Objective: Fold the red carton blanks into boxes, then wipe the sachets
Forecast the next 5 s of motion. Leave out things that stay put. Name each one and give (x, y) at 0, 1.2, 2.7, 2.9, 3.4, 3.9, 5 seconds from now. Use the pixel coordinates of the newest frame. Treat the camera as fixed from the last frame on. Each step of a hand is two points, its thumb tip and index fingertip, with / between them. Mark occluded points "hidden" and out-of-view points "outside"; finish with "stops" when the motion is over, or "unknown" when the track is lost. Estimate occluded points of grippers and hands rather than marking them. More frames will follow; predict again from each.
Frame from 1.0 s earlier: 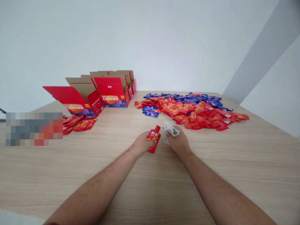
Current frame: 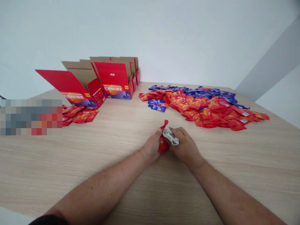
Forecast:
white wiping cloth: (171, 136) (169, 143) (179, 130) (186, 127) (170, 141) (163, 149) (164, 147)
red sachet: (163, 139) (164, 142) (168, 144) (165, 142) (167, 148) (166, 135) (163, 134)
left hand: (162, 128)/(169, 130) (165, 130)/(172, 133) (168, 134)/(175, 137) (167, 136)/(173, 133) (171, 135)/(173, 135) (163, 130)/(172, 131) (161, 129)/(169, 132)
right hand: (169, 140)/(165, 138) (168, 144)/(163, 140) (176, 132)/(176, 129) (182, 128)/(182, 127) (171, 140)/(168, 135) (165, 146)/(162, 143) (167, 147)/(162, 145)

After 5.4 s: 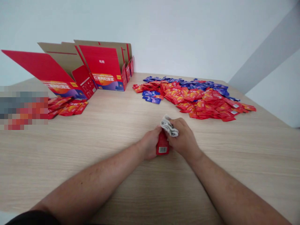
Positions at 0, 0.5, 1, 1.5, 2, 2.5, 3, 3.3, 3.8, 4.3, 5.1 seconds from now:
white wiping cloth: (169, 127) (182, 118) (174, 125) (174, 125) (170, 125) (169, 124) (168, 124) (168, 124) (178, 118) (179, 117) (163, 128)
red sachet: (163, 142) (157, 132) (82, 102) (67, 88) hidden hidden hidden hidden hidden hidden hidden
red sachet: hidden hidden hidden hidden hidden hidden (156, 96) (160, 96) (159, 108) (151, 137) (148, 130)
small bunch of blue sachets: (152, 97) (152, 97) (152, 97) (152, 97) (152, 97) (153, 96) (139, 94) stops
left hand: (162, 125)/(170, 129) (155, 118)/(162, 119) (88, 105)/(89, 102) (74, 90)/(66, 79) (136, 109)/(138, 105) (161, 102)/(158, 92) (147, 98)/(146, 94) (162, 101)/(160, 95) (165, 117)/(164, 110) (151, 146)/(152, 141) (154, 134)/(155, 123)
right hand: (165, 131)/(162, 127) (177, 120)/(177, 119) (170, 125)/(170, 126) (170, 126)/(170, 125) (169, 125)/(168, 124) (168, 126)/(166, 124) (168, 126)/(166, 124) (167, 126)/(166, 124) (175, 119)/(174, 118) (177, 117)/(175, 116) (164, 128)/(161, 125)

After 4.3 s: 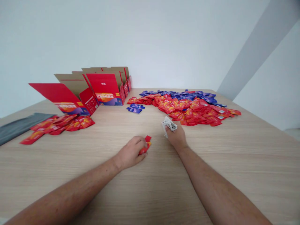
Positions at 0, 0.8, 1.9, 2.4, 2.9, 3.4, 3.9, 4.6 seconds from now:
white wiping cloth: (169, 125) (154, 135) (146, 140) (152, 133) (143, 146) (162, 127) (145, 143) (139, 153)
red sachet: (146, 145) (143, 139) (142, 139) (147, 146) (148, 139) (145, 141) (145, 141) (142, 136)
left hand: (146, 154)/(147, 149) (146, 142)/(148, 132) (139, 131)/(147, 132) (146, 135)/(151, 137) (145, 135)/(149, 137) (147, 138)/(146, 135) (143, 133)/(146, 136) (137, 129)/(144, 127)
right hand: (167, 126)/(166, 125) (155, 136)/(152, 133) (144, 147)/(140, 145) (150, 138)/(146, 135) (146, 144)/(143, 141) (155, 130)/(156, 128) (144, 146)/(141, 143) (141, 153)/(138, 150)

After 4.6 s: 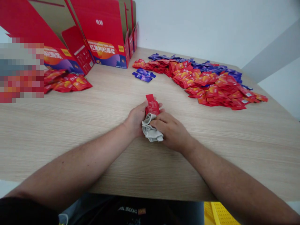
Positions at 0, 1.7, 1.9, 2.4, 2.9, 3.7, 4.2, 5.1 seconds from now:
white wiping cloth: (151, 129) (187, 105) (188, 104) (188, 104) (202, 108) (196, 109) (196, 109) (199, 109)
red sachet: (152, 109) (75, 70) (43, 54) hidden hidden hidden hidden hidden
red sachet: hidden hidden hidden hidden hidden (184, 81) (179, 86) (167, 104)
left hand: (149, 100)/(157, 99) (76, 73)/(72, 70) (59, 53)/(46, 47) (136, 100)/(136, 91) (165, 96)/(166, 92) (186, 88)/(182, 77) (183, 86)/(180, 84) (163, 115)/(172, 99)
right hand: (154, 128)/(150, 125) (184, 100)/(186, 97) (184, 100)/(186, 97) (185, 98)/(182, 94) (198, 111)/(196, 109) (194, 110)/(194, 111) (194, 110)/(193, 109) (196, 110)/(193, 108)

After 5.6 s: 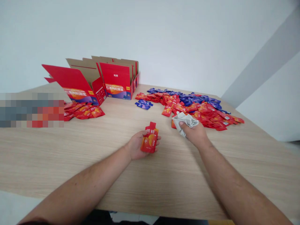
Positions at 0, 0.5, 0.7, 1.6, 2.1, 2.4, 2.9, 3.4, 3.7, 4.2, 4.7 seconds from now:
white wiping cloth: (184, 122) (145, 150) (149, 146) (152, 142) (162, 130) (160, 133) (172, 126) (158, 133) (157, 136) (144, 157) (147, 150)
red sachet: (150, 139) (149, 135) (150, 134) (150, 140) (153, 144) (152, 145) (152, 142) (156, 148) (151, 146) (148, 136) (147, 134)
left hand: (149, 131)/(156, 134) (149, 131)/(154, 134) (148, 131)/(155, 133) (149, 131)/(156, 134) (153, 134)/(160, 138) (152, 134)/(159, 138) (156, 135)/(154, 133) (154, 135)/(161, 138) (150, 133)/(156, 137) (145, 129)/(153, 129) (144, 128)/(155, 131)
right hand: (180, 122)/(178, 118) (147, 149)/(143, 145) (151, 146)/(147, 144) (153, 144)/(149, 141) (159, 135)/(157, 132) (157, 137)/(155, 134) (167, 126)/(167, 125) (155, 137)/(153, 134) (154, 140)/(153, 138) (146, 154)/(143, 151) (147, 150)/(144, 147)

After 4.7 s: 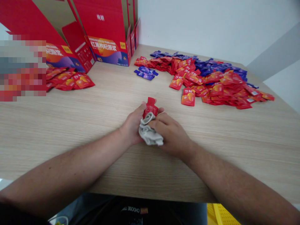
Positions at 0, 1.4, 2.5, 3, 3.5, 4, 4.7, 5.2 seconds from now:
white wiping cloth: (150, 131) (178, 108) (168, 122) (167, 120) (162, 121) (156, 122) (161, 116) (161, 115)
red sachet: (150, 111) (56, 56) hidden hidden hidden hidden hidden hidden
red sachet: (188, 96) (188, 96) (193, 96) (187, 93) (162, 109) (162, 106) (157, 116) (153, 110)
left hand: (146, 103)/(161, 107) (64, 62)/(60, 53) (192, 96)/(180, 92) (180, 96)/(176, 90) (158, 111)/(160, 104) (156, 104)/(167, 110) (151, 102)/(164, 104) (148, 99)/(161, 101)
right hand: (150, 131)/(147, 127) (174, 105)/(172, 105) (166, 124)/(161, 120) (167, 124)/(164, 123) unknown

